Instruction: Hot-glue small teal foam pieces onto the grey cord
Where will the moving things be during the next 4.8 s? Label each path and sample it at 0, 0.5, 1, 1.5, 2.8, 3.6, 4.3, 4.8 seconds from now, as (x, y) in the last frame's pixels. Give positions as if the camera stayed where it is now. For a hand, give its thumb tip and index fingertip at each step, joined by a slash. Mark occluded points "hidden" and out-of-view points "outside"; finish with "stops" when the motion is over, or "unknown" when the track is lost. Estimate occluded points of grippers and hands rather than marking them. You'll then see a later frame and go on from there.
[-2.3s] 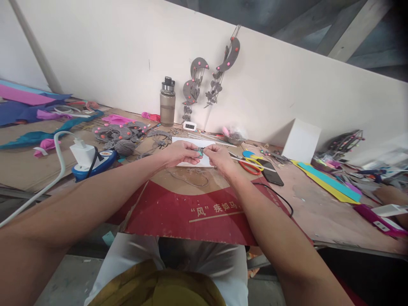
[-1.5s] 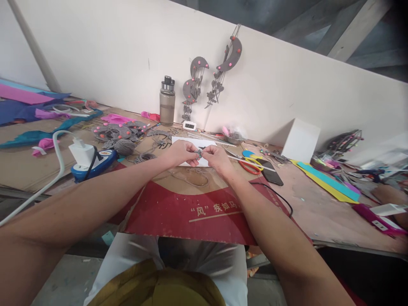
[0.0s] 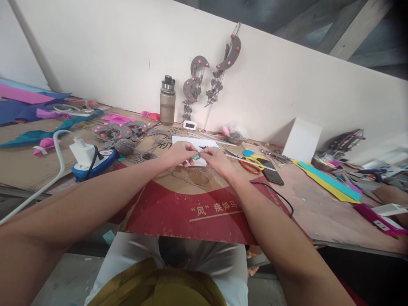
grey and teal foam flower: (197, 156) (200, 154) (199, 152) (200, 150) (198, 147) (199, 148) (178, 135) (169, 130)
thin grey cord: (193, 177) (194, 177) (194, 177) (194, 177) (193, 177) (193, 177) (193, 142) (192, 142)
left hand: (201, 157)/(198, 156) (202, 156)/(198, 154) (201, 151)/(197, 152) (202, 151)/(198, 147) (200, 146)/(196, 147) (200, 148)/(196, 149) (177, 133)/(174, 135) (168, 130)/(165, 131)
right hand: (200, 154)/(201, 157) (202, 150)/(202, 153) (204, 149)/(204, 148) (203, 149)/(203, 153) (202, 150)/(203, 152) (203, 148)/(204, 153) (203, 148)/(204, 153) (219, 149)/(213, 153)

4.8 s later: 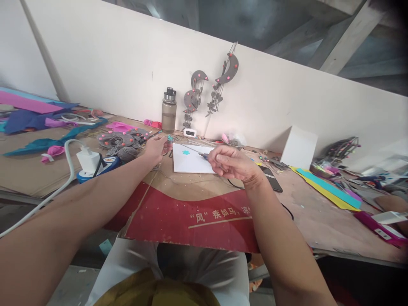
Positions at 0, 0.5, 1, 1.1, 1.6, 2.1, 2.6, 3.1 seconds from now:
grey and teal foam flower: (170, 139) (179, 145) (179, 147) stops
thin grey cord: (191, 150) (181, 175) (181, 178) (181, 177) (180, 178) (184, 182) (187, 186) (186, 187)
left hand: (169, 138)/(166, 139) (180, 145)/(176, 146) stops
right hand: (217, 158)/(211, 161) (184, 177)/(183, 178) (183, 176)/(184, 178) (184, 174)/(184, 178) (185, 176)/(184, 179) (243, 160)/(240, 161) (265, 180)/(275, 181) (262, 177)/(278, 181)

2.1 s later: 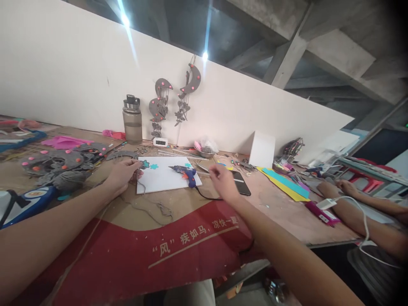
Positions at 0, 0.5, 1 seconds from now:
right hand: (212, 171)/(209, 172) (236, 185)/(246, 184) (234, 182)/(248, 184)

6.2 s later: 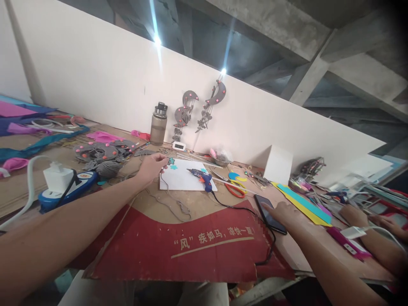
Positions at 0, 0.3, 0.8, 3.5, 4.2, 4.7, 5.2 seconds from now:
grey and teal foam flower: (171, 161) (177, 163) (186, 167) (173, 158) stops
blue hot glue gun: (204, 177) (204, 177) (204, 177) (205, 159) (196, 162) stops
left hand: (171, 160)/(168, 162) (175, 161)/(173, 163) (183, 167)/(182, 171) (172, 159)/(169, 161) (172, 160)/(169, 162) stops
right hand: (263, 199)/(276, 201) (212, 177)/(216, 170) (183, 172)/(186, 169) (201, 169)/(205, 163) (193, 172)/(194, 164) (192, 173)/(194, 162) (193, 173)/(195, 159)

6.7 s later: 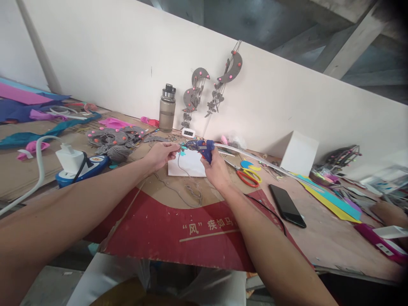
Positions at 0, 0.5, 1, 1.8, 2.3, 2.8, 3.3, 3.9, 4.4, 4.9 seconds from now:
grey and teal foam flower: (183, 147) (183, 146) (180, 144) (195, 151) (196, 151) (197, 153) (198, 155) (197, 156) (196, 157) (193, 158)
blue hot glue gun: (205, 148) (205, 147) (212, 148) (219, 165) hidden hidden hidden hidden hidden hidden
left hand: (182, 147)/(179, 149) (181, 146)/(179, 149) (177, 144)/(176, 146) (192, 152)/(192, 152) (195, 151)/(192, 153) (197, 153)/(195, 155) (197, 155)/(195, 159) (197, 156)/(196, 159) (195, 158)/(196, 159) (193, 160)/(192, 162)
right hand: (204, 159)/(206, 146) (204, 160)/(206, 146) (206, 157)/(208, 154) unknown

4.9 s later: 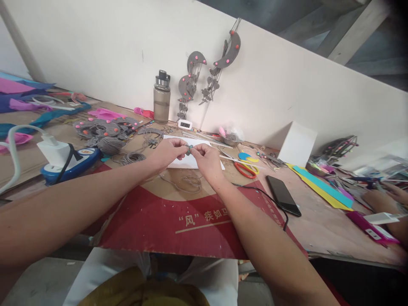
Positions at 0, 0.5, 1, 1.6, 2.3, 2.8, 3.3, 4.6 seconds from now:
left hand: (189, 151)/(188, 153) (189, 150)/(187, 153) (190, 145)/(190, 150) (182, 140)/(178, 149) (192, 148)/(192, 152) (187, 146)/(188, 149) (176, 142)/(173, 150) (182, 151)/(180, 150)

